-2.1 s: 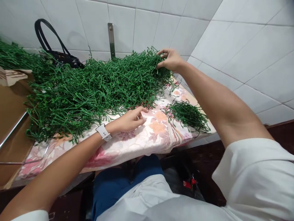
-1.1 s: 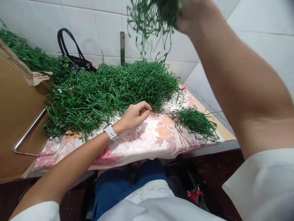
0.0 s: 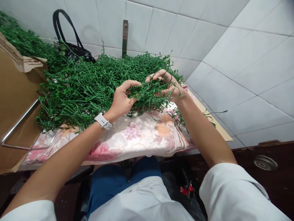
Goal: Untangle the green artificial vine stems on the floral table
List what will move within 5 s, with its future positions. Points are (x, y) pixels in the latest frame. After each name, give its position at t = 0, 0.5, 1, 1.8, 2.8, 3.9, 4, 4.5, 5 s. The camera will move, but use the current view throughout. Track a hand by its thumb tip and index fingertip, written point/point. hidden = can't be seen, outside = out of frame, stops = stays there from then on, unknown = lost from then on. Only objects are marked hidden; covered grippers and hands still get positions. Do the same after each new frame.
tangled clump of green artificial vines: (147, 93) (139, 86) (140, 90) (141, 90) (143, 93) hidden hidden hidden hidden
left hand: (147, 95)/(141, 88) (135, 83)/(126, 84) (125, 82)/(121, 83) (125, 83)/(121, 83) (137, 85)/(127, 81) (136, 120)/(140, 117) (127, 117)/(133, 110) (116, 125)/(119, 118) (104, 123)/(109, 115)
right hand: (157, 96)/(154, 79) (148, 85)/(151, 74) (152, 81)/(158, 73) (161, 78)/(167, 72) (161, 76)/(163, 72) (139, 112)/(138, 104) (151, 104)/(148, 99) (177, 88)/(173, 78) (174, 97)/(176, 86)

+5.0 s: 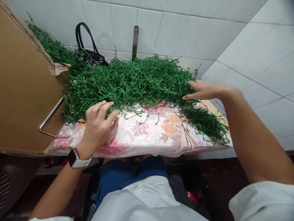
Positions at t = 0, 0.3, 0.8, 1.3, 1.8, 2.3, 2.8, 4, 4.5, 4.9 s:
small bunch of green artificial vine stems: hidden hidden hidden hidden (160, 86) (183, 75) (213, 73) (169, 87) (164, 91) (159, 94)
left hand: (115, 119)/(119, 112) (104, 96)/(92, 77) (110, 64)/(109, 63) (136, 78)/(139, 73) (140, 95)/(139, 75) (144, 97)/(135, 71) (147, 104)/(139, 75) (114, 50)/(95, 55) (176, 127)/(185, 115) (119, 87)/(119, 86)
right hand: (182, 97)/(185, 86) (168, 98)/(171, 94) (133, 103)/(129, 94) (145, 89)/(148, 86) (160, 84)/(159, 86) (206, 59)/(204, 64) (241, 87)/(260, 72) (175, 41)/(182, 49) unknown

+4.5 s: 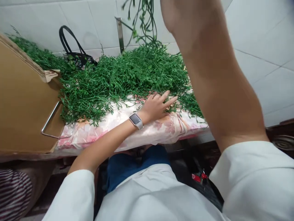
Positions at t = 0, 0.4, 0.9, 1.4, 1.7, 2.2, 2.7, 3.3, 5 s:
small bunch of green artificial vine stems: (146, 81) (142, 85) (136, 90) (126, 109) (126, 114) (125, 115) (125, 113) (125, 114) (122, 114)
left hand: (167, 115)/(174, 101) (106, 85)/(107, 84) (138, 81)/(127, 69) (127, 96)/(120, 98) (127, 99)/(134, 92) (134, 91)/(133, 96) (136, 91)/(133, 99) (134, 95)/(127, 103) (126, 85)/(123, 96)

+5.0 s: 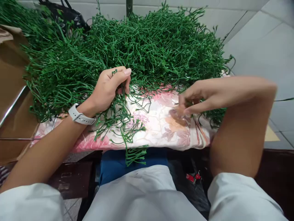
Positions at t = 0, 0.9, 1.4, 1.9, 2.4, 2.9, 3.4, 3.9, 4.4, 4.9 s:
small bunch of green artificial vine stems: (122, 118) (127, 119) (126, 118) (124, 118) (126, 118) (127, 118) (127, 119) (125, 115) (128, 120) (127, 122)
left hand: (134, 69)/(126, 88) (148, 82)/(134, 96) (140, 87)/(138, 86) (145, 87)/(146, 76) (147, 91)/(140, 86) (147, 81)/(137, 88) (147, 84)/(138, 90) (131, 63)/(125, 75) (146, 82)/(138, 83) (148, 85)/(138, 88)
right hand: (186, 102)/(184, 105) (178, 118)/(172, 118) (206, 103)/(195, 97) (134, 84)/(137, 86) (141, 84)/(143, 78) (141, 89)/(143, 81) (139, 88)/(145, 86) (147, 73)/(155, 79) (135, 92)/(145, 89) (139, 87)/(146, 90)

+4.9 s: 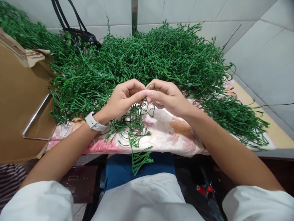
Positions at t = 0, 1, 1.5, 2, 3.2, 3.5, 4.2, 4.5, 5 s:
small bunch of green artificial vine stems: (134, 125) (131, 116) (137, 117) (136, 121) (135, 121) (133, 118) (134, 121) (132, 118) (133, 118)
left hand: (153, 93)/(144, 95) (147, 63)/(139, 69) (158, 72)/(154, 69) (160, 80)/(157, 78) (153, 75)/(151, 78) (152, 71)/(142, 74) (147, 57)/(143, 83) (141, 55)/(142, 77) (136, 51)/(136, 71)
right hand: (144, 94)/(150, 97) (158, 75)/(155, 69) (149, 81)/(148, 77) (152, 82)/(154, 84) (152, 85)/(154, 89) (154, 84)/(158, 88) (156, 82)/(156, 90) (160, 78)/(153, 83) (176, 58)/(180, 70)

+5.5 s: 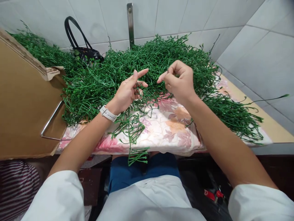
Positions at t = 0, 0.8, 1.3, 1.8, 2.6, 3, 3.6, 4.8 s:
left hand: (139, 69)/(147, 71) (141, 69)/(154, 76) (149, 78)/(148, 88) (128, 69)/(130, 78) (119, 57)/(131, 79) (129, 62)/(135, 76) (150, 87)/(142, 79) (150, 79)/(141, 76)
right hand: (158, 73)/(170, 76) (144, 92)/(142, 89) (147, 89)/(151, 93) (163, 74)/(165, 84) (209, 105)/(214, 98) (131, 97)/(136, 93) (142, 84)/(149, 82) (150, 74)/(150, 78)

